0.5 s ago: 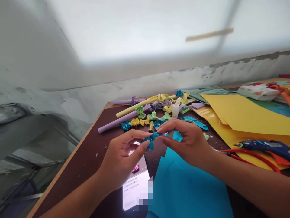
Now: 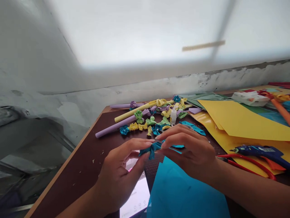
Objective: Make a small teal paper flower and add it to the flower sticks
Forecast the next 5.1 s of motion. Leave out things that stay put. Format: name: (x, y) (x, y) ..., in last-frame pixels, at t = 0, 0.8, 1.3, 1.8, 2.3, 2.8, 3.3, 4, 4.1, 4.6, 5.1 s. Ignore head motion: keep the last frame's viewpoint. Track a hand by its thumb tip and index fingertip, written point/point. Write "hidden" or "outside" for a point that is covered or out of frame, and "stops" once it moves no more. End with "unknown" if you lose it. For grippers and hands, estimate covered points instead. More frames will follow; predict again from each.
small teal paper flower: (152, 149) (151, 155) (150, 156) (150, 156) (151, 157) (153, 154) (147, 151) (150, 148) (150, 148) (148, 147) (145, 145)
left hand: (147, 155)/(154, 148) (152, 157)/(155, 151) (151, 158)/(155, 152) (152, 158)/(155, 153) (152, 159)/(156, 153) (158, 165)/(157, 144) (149, 155)/(153, 145) (152, 149)/(150, 136) (151, 148)/(149, 136) (152, 148)/(147, 136) (144, 140)/(145, 141)
right hand: (160, 151)/(162, 151) (156, 160)/(157, 157) (156, 162)/(157, 157) (156, 161)/(158, 159) (157, 162)/(157, 159) (161, 149)/(164, 146) (158, 149)/(158, 148) (155, 144)/(161, 144) (155, 146)/(161, 146) (158, 144)/(162, 146) (156, 155)/(156, 144)

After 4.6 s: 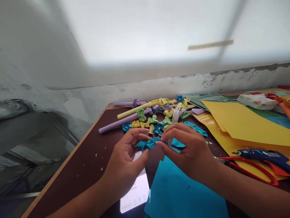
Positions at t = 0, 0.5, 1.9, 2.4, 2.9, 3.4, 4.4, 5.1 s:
small teal paper flower: (149, 144) (147, 142) (155, 139) (150, 149) (149, 146) (153, 149) (155, 144) (157, 145)
left hand: (153, 146)/(149, 133) (146, 137)/(147, 138) (154, 155)/(149, 131) (152, 149)/(153, 146) (155, 147)/(154, 141) (153, 151)/(160, 150) (147, 150)/(154, 154) (148, 154)/(157, 159)
right hand: (160, 142)/(163, 144) (157, 152)/(158, 141) (158, 145)/(161, 147) (158, 155)/(161, 159) (158, 152)/(158, 157) (159, 150)/(158, 154) (160, 148)/(159, 147) (162, 146)/(162, 151)

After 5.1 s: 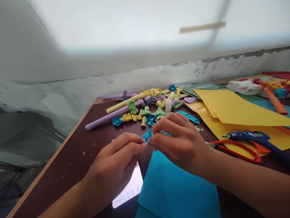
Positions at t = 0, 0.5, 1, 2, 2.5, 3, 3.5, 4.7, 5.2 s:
small teal paper flower: (147, 137) (149, 135) (145, 139) (139, 140) (145, 136) (143, 134) (136, 142) (148, 127) (145, 140)
left hand: (138, 147)/(148, 152) (143, 148)/(142, 127) (148, 141)/(144, 136) (143, 142)/(145, 137) (151, 140)/(148, 135) (146, 136)/(145, 131) (143, 144)/(146, 138) (148, 119)/(152, 121) (147, 130)/(143, 130)
right hand: (153, 138)/(153, 143) (149, 134)/(154, 136) (147, 134)/(150, 138) (148, 142)/(147, 134) (151, 133)/(148, 135) (150, 134)/(147, 127) (146, 142)/(145, 139) (155, 125)/(154, 131) (152, 141)/(152, 146)

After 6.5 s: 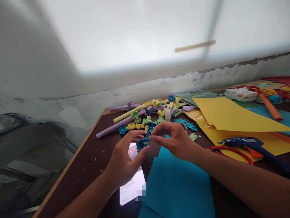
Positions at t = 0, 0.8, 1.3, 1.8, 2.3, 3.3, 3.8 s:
small teal paper flower: (144, 143) (148, 139) (148, 142) (148, 141) (148, 139) (150, 147) (142, 138)
left hand: (146, 146)/(147, 136) (145, 141)/(148, 138) (147, 144)/(150, 139) (147, 144)/(150, 140) (147, 145)/(150, 148) (144, 146)/(150, 146) (136, 136)/(136, 137)
right hand: (149, 139)/(152, 137) (147, 143)/(146, 133) (149, 145)/(145, 137) (150, 144)/(145, 135) (147, 142)/(148, 132) (151, 148)/(147, 135) (151, 138)/(150, 132)

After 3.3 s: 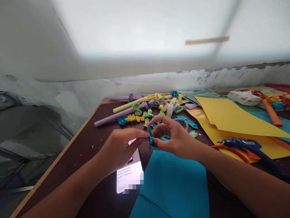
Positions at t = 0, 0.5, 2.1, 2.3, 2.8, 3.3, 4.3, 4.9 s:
small teal paper flower: (151, 139) (144, 129) hidden (129, 129) (138, 138) (140, 139) (140, 138) (141, 132)
left hand: (145, 137)/(151, 138) (138, 127)/(138, 128) unknown
right hand: (153, 141)/(149, 127) (153, 130)/(152, 125) (147, 157)/(145, 146) (146, 148)/(145, 141) (142, 141)/(140, 138) (143, 142)/(144, 144) (142, 143)/(141, 144) (144, 136)/(144, 138)

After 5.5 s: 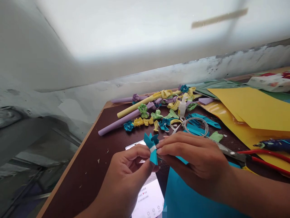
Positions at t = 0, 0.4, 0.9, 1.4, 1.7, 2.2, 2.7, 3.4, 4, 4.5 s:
small teal paper flower: (152, 148) (153, 148) (157, 155) (154, 153) (155, 156) (155, 151) (158, 158) (152, 164) (154, 170) (157, 153)
left hand: (164, 161)/(160, 162) (159, 154)/(160, 158) (161, 158)/(164, 163) (156, 156)/(159, 164) (152, 158)/(156, 155) (146, 159)/(145, 158) (149, 158)/(158, 159) (150, 153)/(152, 163) (153, 156)/(154, 167) (143, 158)/(153, 156)
right hand: (162, 155)/(160, 159) (161, 151)/(158, 156) (162, 153)/(160, 152) (166, 157)/(160, 145) (169, 156)/(161, 152) (167, 153)/(167, 140) (171, 159)/(153, 147) (165, 169)/(156, 164) (168, 169)/(159, 172) (167, 150)/(159, 144)

